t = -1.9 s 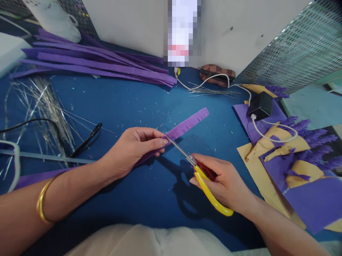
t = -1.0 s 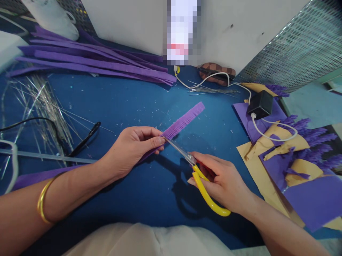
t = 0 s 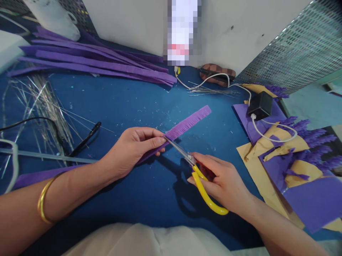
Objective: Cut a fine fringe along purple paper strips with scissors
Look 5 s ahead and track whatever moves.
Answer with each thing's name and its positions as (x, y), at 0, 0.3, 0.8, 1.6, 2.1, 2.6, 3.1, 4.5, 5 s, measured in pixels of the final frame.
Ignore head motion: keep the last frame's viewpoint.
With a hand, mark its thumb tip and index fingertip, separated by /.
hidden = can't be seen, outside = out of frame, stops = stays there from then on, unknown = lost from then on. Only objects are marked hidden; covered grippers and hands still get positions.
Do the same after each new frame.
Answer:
right hand: (189, 178)/(186, 157) (188, 178)/(186, 157) (191, 175)/(187, 158) (189, 178)/(185, 156) (189, 178)/(186, 155) (189, 178)/(186, 156) (189, 177)/(185, 158) (188, 181)/(184, 161) (188, 181)/(186, 171)

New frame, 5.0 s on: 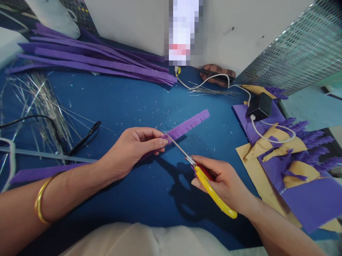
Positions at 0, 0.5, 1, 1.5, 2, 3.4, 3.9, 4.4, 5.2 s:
right hand: (187, 181)/(186, 171) (187, 182)/(184, 157) (187, 182)/(184, 158) (186, 180)/(184, 157) (187, 181)/(184, 160) (187, 182)/(185, 157) (188, 182)/(184, 164) (187, 182)/(184, 162) (188, 180)/(184, 160)

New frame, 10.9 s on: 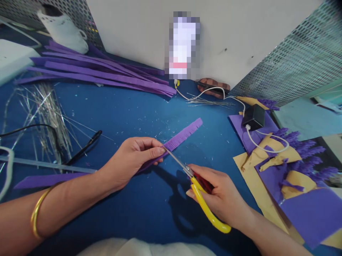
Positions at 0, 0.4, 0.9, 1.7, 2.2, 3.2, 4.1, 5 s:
right hand: (185, 191)/(181, 172) (186, 192)/(184, 184) (187, 192)/(183, 166) (187, 192)/(183, 168) (186, 190)/(184, 165) (187, 188)/(184, 169) (186, 190)/(184, 167) (186, 193)/(184, 166)

